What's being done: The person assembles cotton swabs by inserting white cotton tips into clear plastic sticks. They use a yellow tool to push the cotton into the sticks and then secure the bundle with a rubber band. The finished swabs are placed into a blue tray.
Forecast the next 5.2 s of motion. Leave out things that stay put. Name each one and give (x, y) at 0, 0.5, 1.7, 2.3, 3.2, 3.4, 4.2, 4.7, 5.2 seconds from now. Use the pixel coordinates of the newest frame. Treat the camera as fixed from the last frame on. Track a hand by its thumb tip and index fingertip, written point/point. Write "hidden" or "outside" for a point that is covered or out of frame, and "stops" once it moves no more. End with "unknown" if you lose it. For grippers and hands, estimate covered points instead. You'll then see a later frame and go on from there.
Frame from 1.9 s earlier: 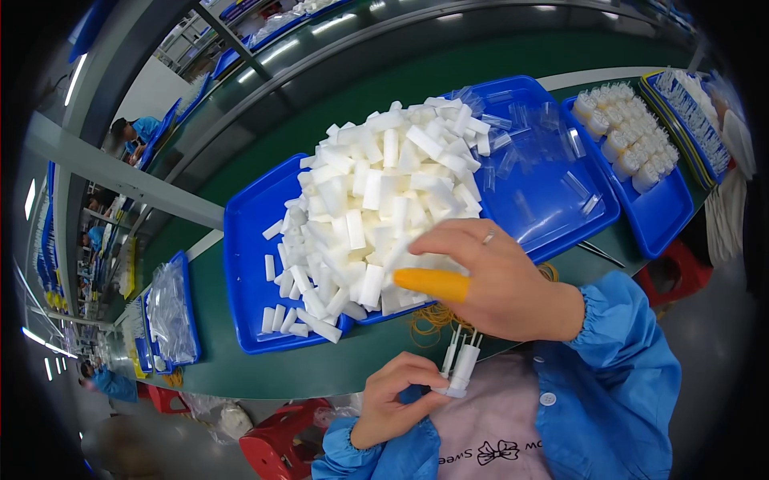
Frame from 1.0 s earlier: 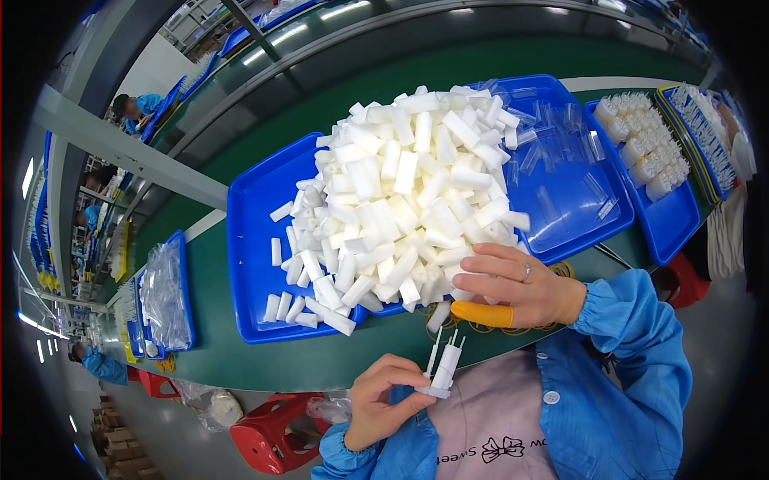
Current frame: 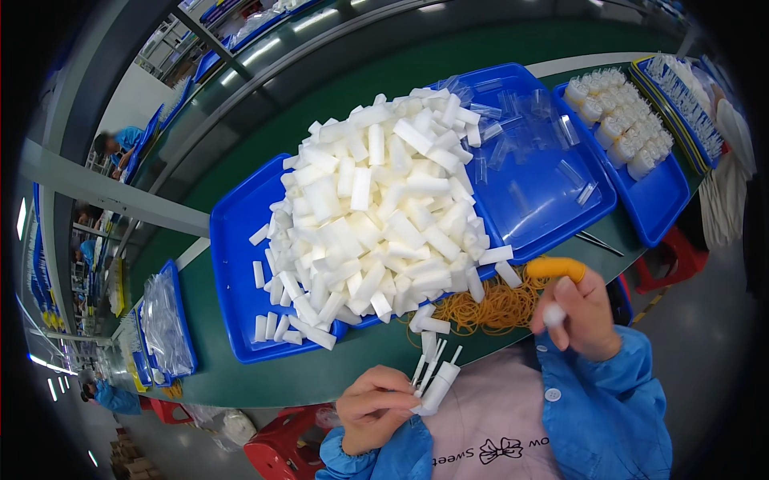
white pronged plastic holder: (433, 386) (452, 387) (495, 385) (487, 393) (365, 371) (395, 379) (443, 387) (334, 376) (348, 376)
white foam wedge: (554, 316) (547, 308) (520, 350) (499, 393) hidden hidden hidden hidden hidden
white foam wedge: (435, 325) (435, 325) (435, 325) (435, 325) (456, 331) (460, 332) (453, 392) hidden hidden
left hand: (418, 407)/(414, 398) (434, 407)/(434, 397) (462, 409)/(484, 403) (473, 416)/(483, 407) (356, 393)/(344, 380) (382, 401)/(375, 391) (437, 408)/(437, 400) (333, 399)/(314, 385) (344, 403)/(326, 388)
right hand: (559, 281)/(532, 275) (558, 308)/(543, 294) (529, 339)/(515, 321) (510, 389)/(513, 373) (445, 344)/(432, 331) (472, 337)/(458, 311) (462, 378)/(451, 365) (438, 342)/(431, 330) (446, 343)/(431, 328)

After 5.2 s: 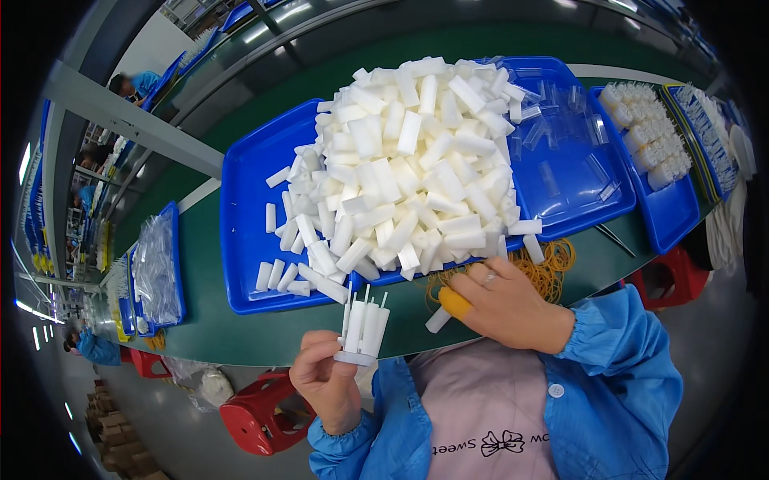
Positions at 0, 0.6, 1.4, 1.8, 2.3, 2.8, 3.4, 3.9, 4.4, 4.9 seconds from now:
white pronged plastic holder: (362, 332) (477, 359) (477, 359) (484, 365) (386, 331) (401, 334) (418, 345) (476, 355) (480, 349) (489, 338)
white foam wedge: hidden (521, 291) (509, 320) (492, 369) hidden hidden hidden hidden hidden hidden
white foam wedge: (439, 319) (439, 319) (439, 319) (439, 319) (433, 329) (439, 331) (497, 282) (515, 298) (506, 317) (496, 350)
left hand: (354, 363)/(335, 344) (462, 388)/(456, 382) (453, 394)/(468, 388) (460, 386)/(465, 371) (374, 356)/(361, 347) (390, 359)/(380, 350) (404, 372)/(402, 365) (457, 390)/(472, 390) (459, 390)/(483, 380) (476, 371)/(464, 340)
right hand: (466, 311)/(453, 292) (532, 297)/(513, 258) (524, 309)/(506, 284) (512, 364)/(503, 339) (459, 332)/(436, 318) (452, 334)/(439, 319) (518, 292)/(511, 269) (533, 274)/(517, 259) (519, 302)/(510, 281) (508, 348)/(510, 324)

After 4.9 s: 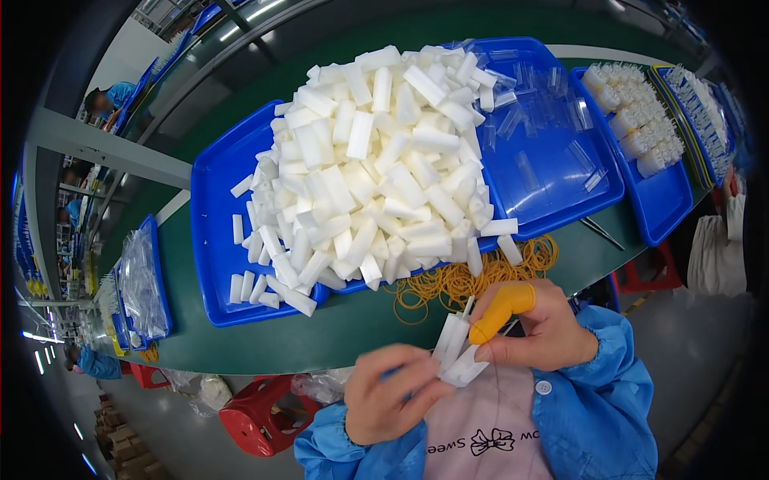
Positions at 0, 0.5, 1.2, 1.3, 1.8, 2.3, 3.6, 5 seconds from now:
white pronged plastic holder: (458, 354) (433, 340) (462, 339) (459, 339) (459, 337) (440, 327) (448, 335) (478, 334)
clear plastic sleeve: (527, 172) (523, 218) (502, 314) (495, 324) (498, 324) (483, 323) hidden hidden
clear plastic sleeve: (594, 180) (594, 180) (594, 180) (594, 180) (594, 180) (594, 180) (595, 179) (512, 314)
left hand: (448, 384)/(431, 359) (435, 375)/(388, 322) (462, 381)/(438, 337) (461, 383)/(437, 338) (462, 386)/(444, 347) (430, 364)/(408, 315) (434, 373)/(411, 328) (469, 376)/(455, 326)
right hand: (477, 366)/(479, 342) (530, 181)/(538, 162) (516, 322)/(513, 283) (505, 334)/(501, 292) (498, 346)/(495, 305) (497, 334)/(487, 294) (592, 182)/(600, 147) (523, 317)/(523, 285)

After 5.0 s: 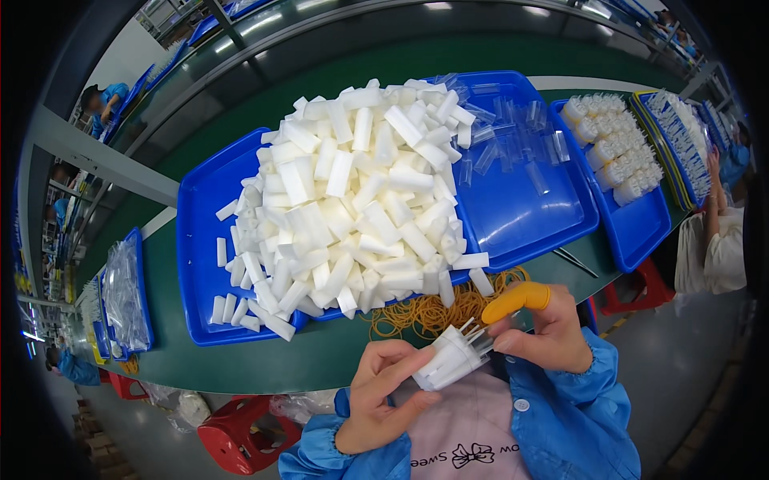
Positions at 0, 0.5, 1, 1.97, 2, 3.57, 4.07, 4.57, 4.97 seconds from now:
white pronged plastic holder: (449, 360) (452, 360) (434, 346) (433, 352) (435, 352) (455, 353) (447, 342) (451, 351) (435, 338)
clear plastic sleeve: (537, 178) (537, 178) (537, 178) hidden hidden (488, 326) (490, 319) (458, 341) hidden
left hand: (441, 399)/(427, 352) (444, 396)/(430, 352) (421, 383)/(400, 337) (424, 389)/(401, 347) (424, 389)/(401, 347) (448, 388)/(442, 351) (432, 375)/(420, 339) (440, 384)/(423, 349) (422, 372)/(400, 340)
right hand: (492, 345)/(492, 315) (485, 347)/(480, 314) (499, 331)/(502, 303) (538, 227)/(542, 204) (546, 196)/(552, 178) (498, 330)/(499, 304) (502, 326)/(508, 300) (474, 363)/(485, 340) (511, 222)/(503, 200)

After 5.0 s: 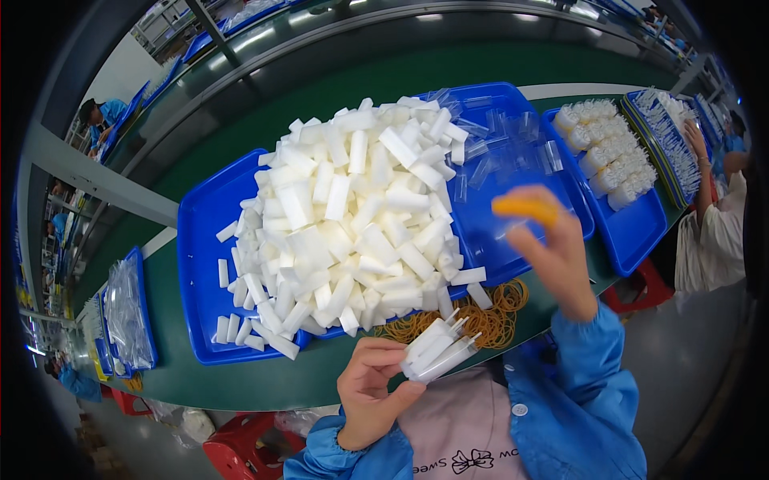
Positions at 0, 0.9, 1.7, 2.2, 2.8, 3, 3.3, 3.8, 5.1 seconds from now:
white pronged plastic holder: (436, 352) (437, 359) (455, 363) (466, 363) (454, 342) (452, 353) (451, 364) (452, 368) (446, 352)
clear plastic sleeve: hidden (509, 291) (502, 330) (509, 341) (505, 337) (506, 343) (486, 369) (468, 370) hidden
left hand: (425, 385)/(403, 355) (432, 393)/(406, 371) (445, 399)/(421, 383) (452, 398)/(453, 361) (443, 382)/(425, 344) (442, 387)/(423, 340) (443, 403)/(419, 360) (443, 402)/(418, 365) (436, 386)/(407, 350)
right hand: (508, 237)/(499, 216) (524, 284)/(520, 253) (528, 331)/(525, 295) (529, 348)/(524, 314) (525, 345)/(526, 313) (519, 349)/(525, 324) (502, 375)/(513, 358) (484, 378)/(491, 358) (521, 306)/(508, 290)

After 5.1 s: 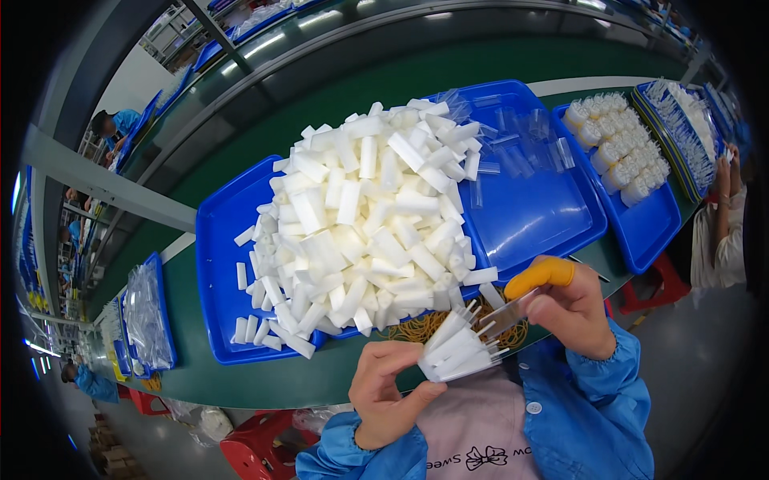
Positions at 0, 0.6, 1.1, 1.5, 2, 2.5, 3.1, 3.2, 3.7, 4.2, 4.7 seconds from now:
white pronged plastic holder: (455, 352) (467, 354) (467, 359) (472, 366) (479, 381) (467, 388) (331, 404) (323, 406) (404, 400) (376, 414) (366, 391)
clear plastic sleeve: (505, 316) (501, 328) (503, 348) (497, 368) (487, 341) (461, 374) hidden hidden hidden hidden hidden
tan rubber band: hidden hidden hidden hidden hidden hidden (401, 340) (399, 343) (404, 377) (423, 421) (424, 397)
left hand: (446, 385)/(417, 350) (467, 393)/(451, 350) (458, 395)/(455, 368) (461, 402)/(458, 366) (469, 383)/(494, 351) (445, 390)/(485, 363) (352, 409)/(344, 373) (344, 408)/(332, 376) (434, 413)/(419, 379) (410, 443)/(402, 409) (388, 411)/(382, 355)
right hand: (528, 307)/(515, 291) (518, 322)/(511, 299) (517, 356)/(518, 322) (515, 372)/(516, 342) (495, 377)/(479, 323) (465, 415)/(449, 381) (413, 349)/(418, 342) (413, 344)/(417, 338) (400, 384)/(401, 370) (466, 429)/(453, 416) (497, 411)/(463, 398)

